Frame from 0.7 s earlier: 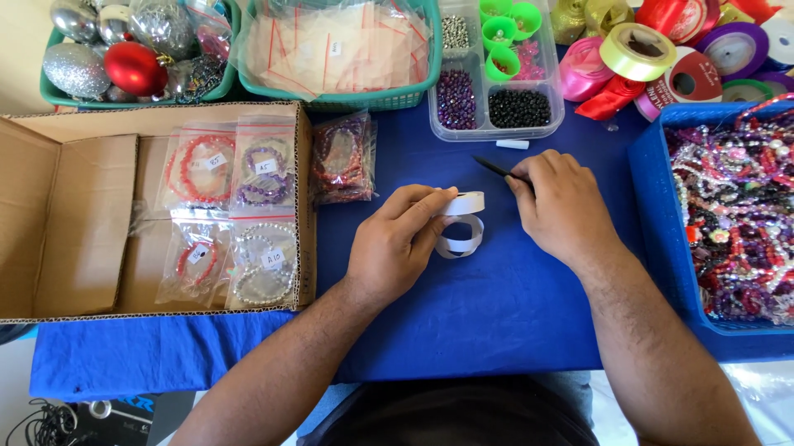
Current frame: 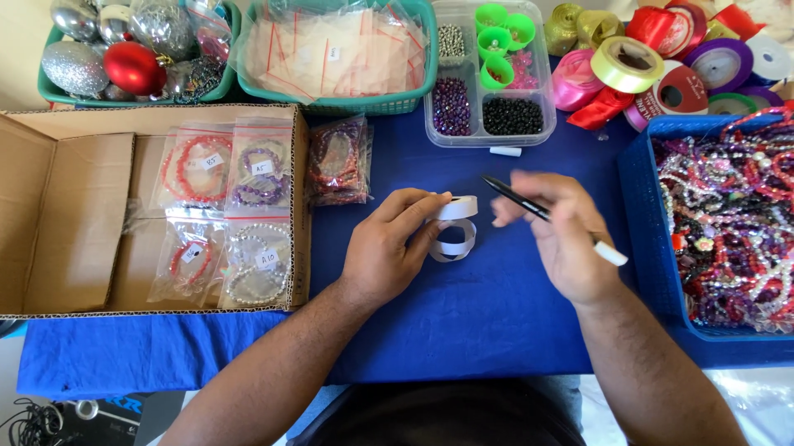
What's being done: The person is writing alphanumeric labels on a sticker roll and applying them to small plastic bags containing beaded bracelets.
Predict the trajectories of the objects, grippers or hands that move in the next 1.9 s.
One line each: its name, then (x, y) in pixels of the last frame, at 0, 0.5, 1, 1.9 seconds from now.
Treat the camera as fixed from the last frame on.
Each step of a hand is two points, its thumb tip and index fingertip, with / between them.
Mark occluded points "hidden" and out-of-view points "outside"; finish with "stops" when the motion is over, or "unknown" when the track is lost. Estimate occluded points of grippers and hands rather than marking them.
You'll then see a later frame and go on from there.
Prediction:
black marker with white end: (548, 217) (543, 246) (533, 247) (528, 250)
right hand: (555, 198)/(524, 182) (489, 235)/(491, 221) (483, 233)/(487, 224) (479, 230)/(484, 222)

